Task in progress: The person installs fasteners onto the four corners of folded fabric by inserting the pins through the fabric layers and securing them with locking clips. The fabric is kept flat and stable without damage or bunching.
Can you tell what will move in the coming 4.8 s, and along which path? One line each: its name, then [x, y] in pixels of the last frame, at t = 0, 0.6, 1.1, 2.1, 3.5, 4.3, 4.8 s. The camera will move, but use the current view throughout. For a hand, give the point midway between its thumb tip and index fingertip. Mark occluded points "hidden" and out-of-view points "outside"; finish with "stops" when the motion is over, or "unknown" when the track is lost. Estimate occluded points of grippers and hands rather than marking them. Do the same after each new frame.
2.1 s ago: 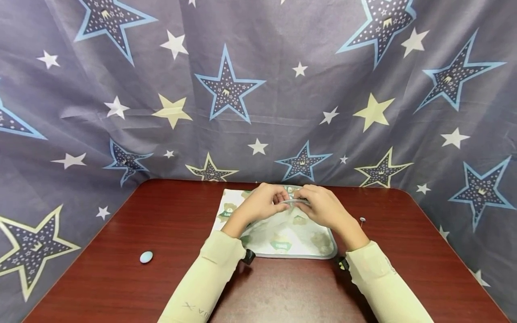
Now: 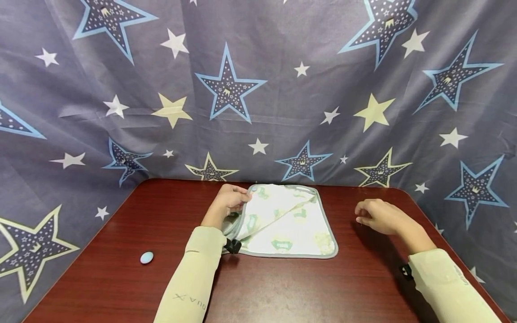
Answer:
folded bear-print fabric: [279, 222] [275, 224] [275, 224] [275, 224] [271, 220] [270, 221] [268, 217]
small fastener pin: [362, 222] [362, 222] [362, 222] hidden hidden [351, 221] [341, 218]
left hand: [244, 194] [252, 193] [283, 219] [293, 254] [289, 248] [288, 248] [292, 241]
right hand: [349, 218] [352, 218] [353, 219] [351, 222] [349, 221] [345, 220] [334, 215]

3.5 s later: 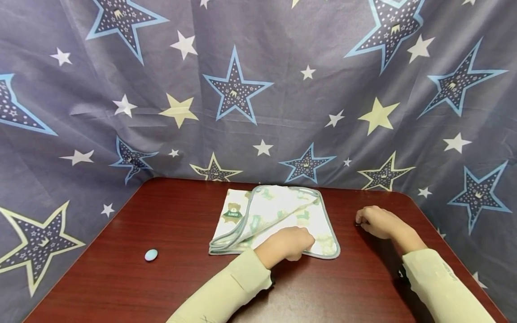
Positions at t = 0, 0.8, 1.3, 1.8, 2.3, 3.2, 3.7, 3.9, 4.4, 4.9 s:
folded bear-print fabric: [276, 219] [276, 219] [274, 215] [270, 210] [265, 203] [255, 205] [252, 204] stops
left hand: [292, 249] [291, 249] [296, 242] [295, 231] [292, 216] [289, 206] stops
right hand: [352, 224] [348, 222] [338, 217] [325, 214] [316, 212] [296, 222] [293, 219] [292, 217] [291, 207] [292, 205]

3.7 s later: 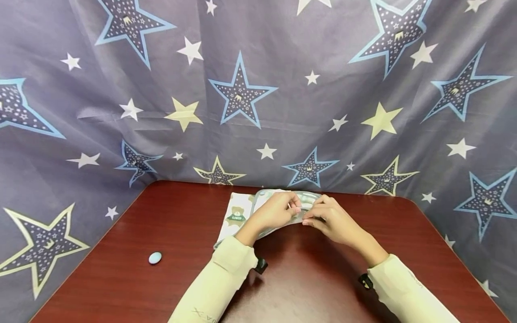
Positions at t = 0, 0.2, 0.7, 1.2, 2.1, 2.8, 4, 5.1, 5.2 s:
folded bear-print fabric: [258, 206] [258, 206] [258, 205] [258, 205] [266, 225] [267, 225] [275, 216] [267, 217] [268, 216]
left hand: [293, 209] [292, 209] [291, 208] [291, 209] [288, 207] [289, 206] [265, 207] [166, 253] [161, 255]
right hand: [297, 222] [296, 220] [295, 210] [296, 208] [295, 208] [295, 206] [300, 209] stops

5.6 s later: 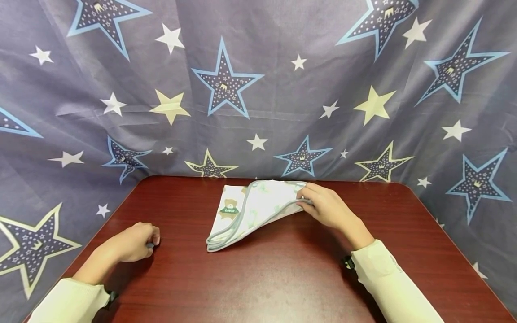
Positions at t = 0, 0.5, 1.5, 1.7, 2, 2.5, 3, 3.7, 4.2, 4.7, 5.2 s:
light blue round locking clip: [150, 246] [155, 236] [195, 197] [207, 190] [231, 187] [261, 186] [281, 188] [290, 191] stops
left hand: [148, 247] [155, 238] [193, 199] [206, 191] [228, 188] [257, 186] [276, 188] [284, 190] stops

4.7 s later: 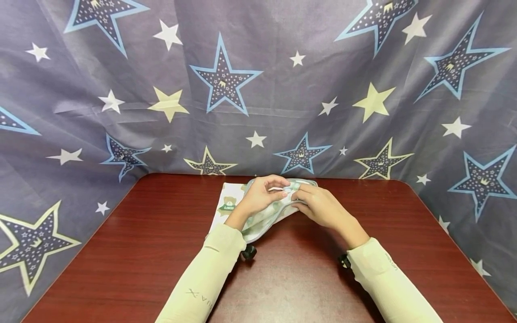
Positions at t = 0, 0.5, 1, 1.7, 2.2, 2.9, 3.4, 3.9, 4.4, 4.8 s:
folded bear-print fabric: [263, 214] [263, 214] [263, 214] [262, 214] [262, 214] [261, 214] [266, 201] [266, 198] [267, 205] [267, 210]
light blue round locking clip: [288, 190] [287, 190] [288, 190] [287, 190] [288, 192] [288, 192] [290, 196] [297, 214] [302, 232] [303, 235]
left hand: [281, 189] [280, 189] [280, 189] [280, 190] [281, 191] [280, 192] [272, 213] [274, 226] [276, 240] [274, 244]
right hand: [286, 204] [286, 203] [285, 204] [286, 199] [287, 198] [288, 199] [290, 201] [299, 217] [305, 234] [310, 239]

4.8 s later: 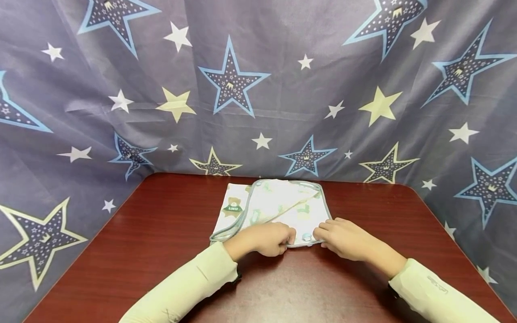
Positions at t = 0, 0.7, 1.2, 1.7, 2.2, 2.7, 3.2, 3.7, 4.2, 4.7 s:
left hand: [279, 246] [281, 249] [273, 218] [252, 195] [244, 190] [248, 192] [252, 196] [257, 193] [260, 190] [268, 192]
right hand: [314, 241] [313, 248] [300, 223] [287, 198] [279, 185] [275, 182] [274, 186] [274, 183] [270, 179] [278, 180]

